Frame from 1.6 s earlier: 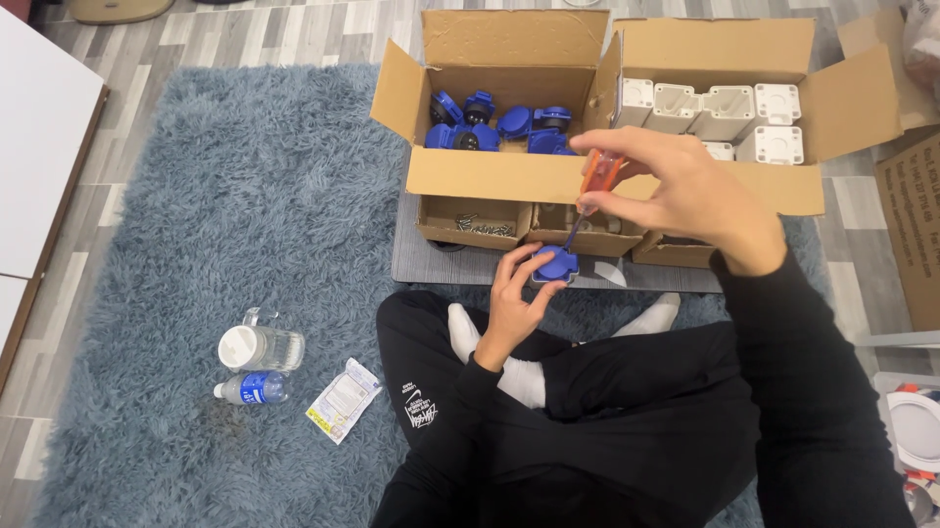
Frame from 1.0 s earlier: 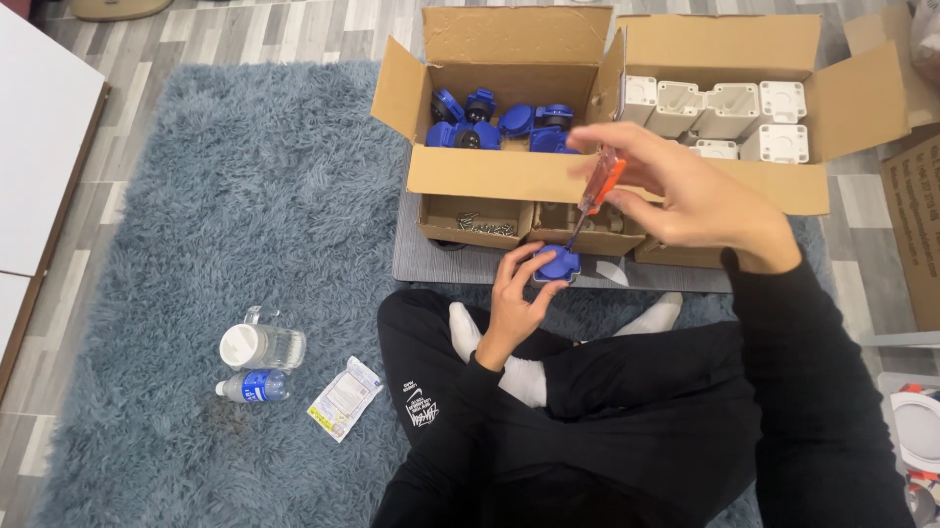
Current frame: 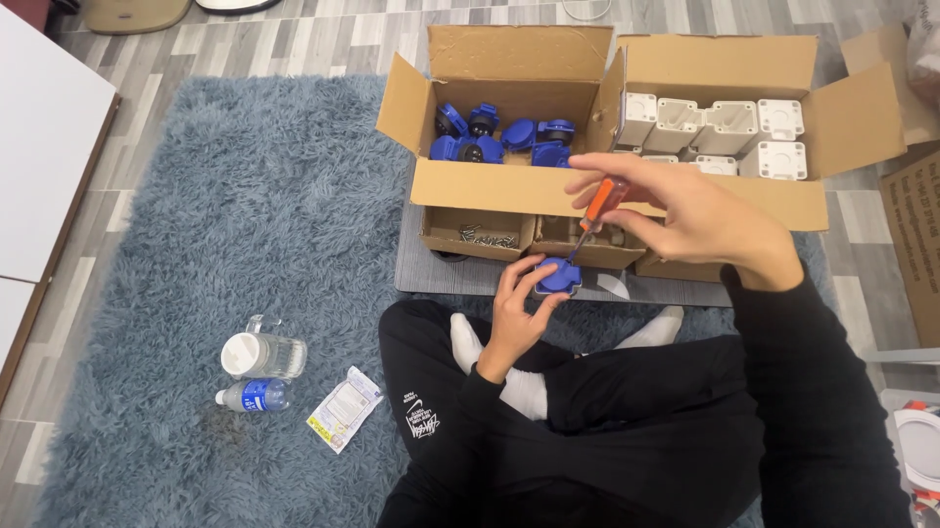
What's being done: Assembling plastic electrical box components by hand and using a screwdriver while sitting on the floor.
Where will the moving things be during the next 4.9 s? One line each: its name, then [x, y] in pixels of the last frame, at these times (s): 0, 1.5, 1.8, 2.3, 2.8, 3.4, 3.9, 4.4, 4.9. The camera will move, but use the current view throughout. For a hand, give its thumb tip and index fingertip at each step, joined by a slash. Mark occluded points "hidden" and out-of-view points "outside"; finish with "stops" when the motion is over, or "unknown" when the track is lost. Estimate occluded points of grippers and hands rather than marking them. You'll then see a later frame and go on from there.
orange-handled screwdriver: [595, 214] [598, 208] [594, 216] [599, 204] [591, 215] [597, 213] [601, 223] [612, 214] [572, 216]
right hand: [610, 213]/[570, 154] [559, 205]/[576, 158] [615, 217]/[567, 158] [569, 200]/[584, 163] [605, 225]/[576, 163] [560, 212]/[585, 168] [588, 235]/[595, 179] [596, 217]/[627, 166] [573, 227]/[604, 201]

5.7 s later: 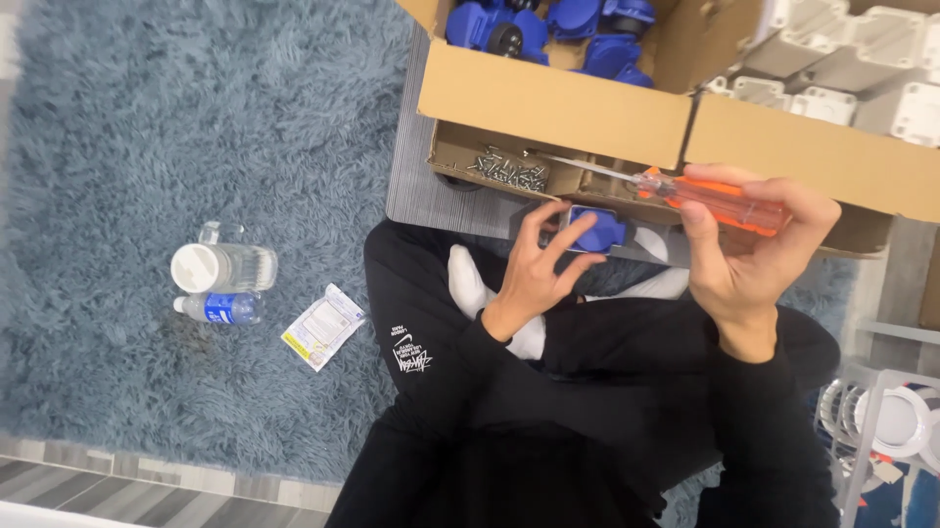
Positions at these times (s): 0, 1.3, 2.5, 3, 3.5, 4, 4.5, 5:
orange-handled screwdriver: [681, 192] [723, 337] [811, 285] [763, 250] [734, 241] [736, 269] [737, 249] [732, 262]
small metal screw: [527, 153] [546, 302] [658, 294] hidden hidden hidden hidden hidden
left hand: [602, 258]/[591, 217] [534, 310]/[542, 301] [598, 268]/[603, 231] stops
right hand: [685, 199]/[755, 191] [738, 350]/[800, 330] [793, 280]/outside [746, 256]/[851, 202] [708, 231]/[779, 175] [751, 292]/[758, 199] [682, 221]/[780, 184] [731, 289]/[750, 187]

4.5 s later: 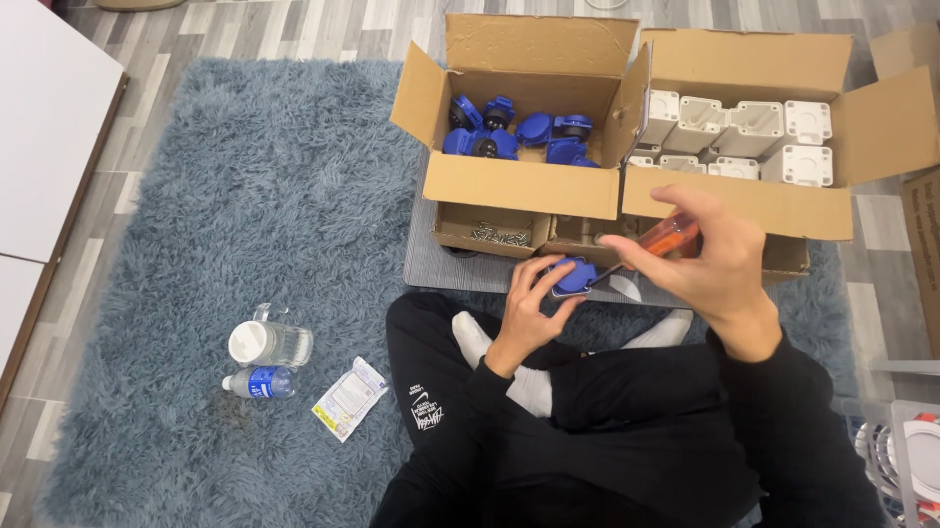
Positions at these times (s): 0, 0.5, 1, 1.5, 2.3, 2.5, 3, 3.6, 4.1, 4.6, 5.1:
orange-handled screwdriver: [655, 243] [642, 244] [636, 241] [637, 255] [635, 268] [638, 264] [639, 268] [643, 258] [655, 275] [651, 276] [713, 294]
electrical box with blue socket cover: [573, 277] [571, 277] [572, 277] [574, 281] [574, 286] [577, 286] [576, 288] [578, 289] [577, 295] stops
left hand: [580, 297]/[572, 265] [580, 297]/[572, 265] [583, 295]/[573, 262] [581, 300]/[575, 267] [578, 306]/[576, 273] [580, 306]/[576, 273] [580, 309]/[575, 275] [583, 311]/[578, 278] [580, 315]/[576, 282] [583, 316]/[578, 283] [583, 321]/[579, 290]
right hand: [617, 232]/[665, 192] [652, 268]/[635, 189] [599, 243]/[630, 194] [645, 273]/[647, 226] [658, 295]/[649, 226] [629, 268]/[647, 226] [660, 289]/[623, 251] [640, 291]/[642, 222] [638, 275]/[662, 239] [670, 300]/[652, 255] [697, 278]/[703, 276]

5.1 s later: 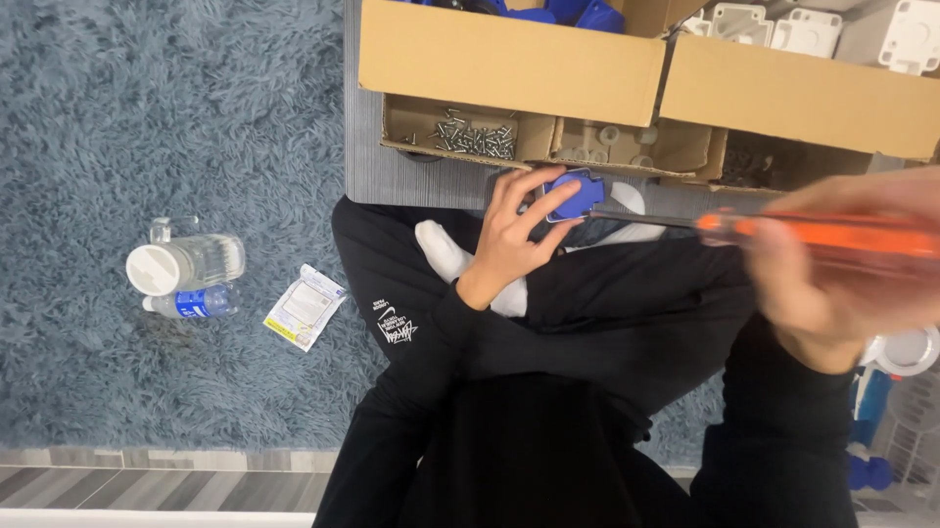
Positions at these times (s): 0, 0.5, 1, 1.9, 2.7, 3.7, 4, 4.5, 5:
orange-handled screwdriver: [778, 232] [603, 148] [624, 163] [684, 252] [674, 260] [617, 272] [612, 270] [601, 275] [597, 270]
small metal screw: hidden hidden hidden [515, 235] [510, 240] [482, 226] [483, 225] [482, 237] hidden
left hand: [575, 218]/[575, 184] [579, 207]/[578, 172] [580, 219]/[573, 179] [506, 243]/[511, 233] [494, 237]/[492, 233] [465, 220]/[468, 216] [467, 221]/[470, 219] [468, 233]/[471, 232] [474, 235]/[474, 236]
right hand: [760, 205]/[769, 201] [584, 156]/[594, 115] [597, 173]/[623, 144] [718, 259]/[775, 237] [697, 269]/[755, 245] [634, 291]/[688, 277] [627, 291]/[683, 281] [618, 296]/[652, 288] [608, 297]/[638, 268]

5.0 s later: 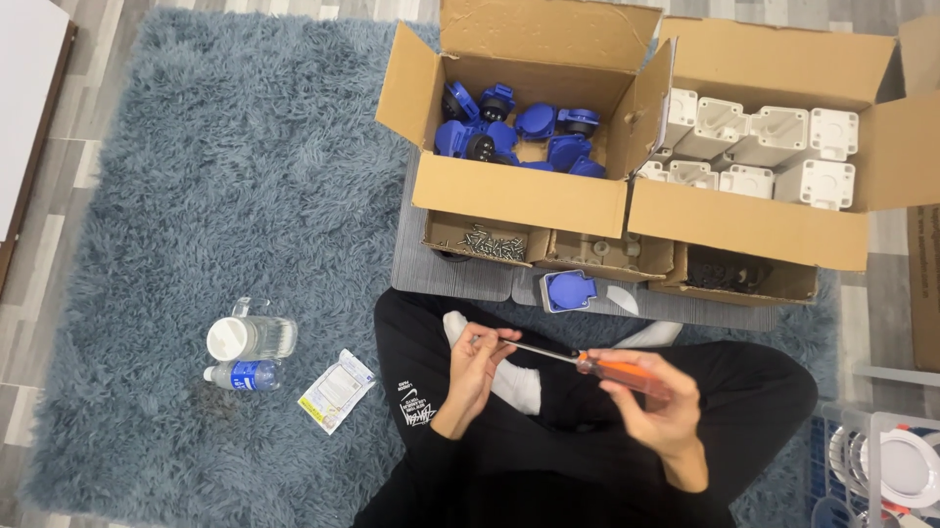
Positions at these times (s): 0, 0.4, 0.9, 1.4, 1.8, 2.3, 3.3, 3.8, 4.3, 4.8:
orange-handled screwdriver: [592, 364] [552, 367] [503, 332] [539, 289] [552, 276] [564, 305] [561, 310] [566, 319] [564, 317] [574, 318]
left hand: [494, 335]/[494, 336] [555, 391]/[551, 337] [519, 345]/[509, 303] [551, 298]/[543, 272] [578, 317]/[581, 277] [551, 293]/[595, 280] [576, 320]/[592, 285] [555, 313]/[594, 300] [557, 309]/[597, 296] [566, 308]/[610, 294]
right hand: [603, 390]/[624, 363] [549, 380]/[561, 339] [582, 326]/[603, 291] [556, 307]/[572, 281] [556, 310]/[568, 286] stops

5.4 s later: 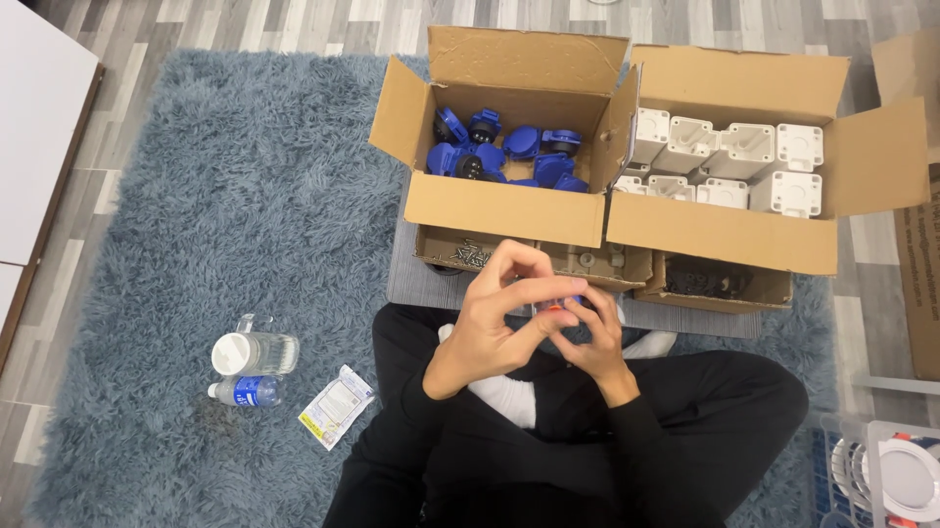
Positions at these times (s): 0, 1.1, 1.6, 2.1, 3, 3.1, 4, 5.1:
left hand: [576, 319]/[583, 282] [549, 302]/[587, 291] [580, 340]/[584, 294] [557, 321]/[575, 296] [544, 311]/[579, 299] [570, 339]/[579, 297] [569, 344]/[573, 294] [548, 316]/[576, 294]

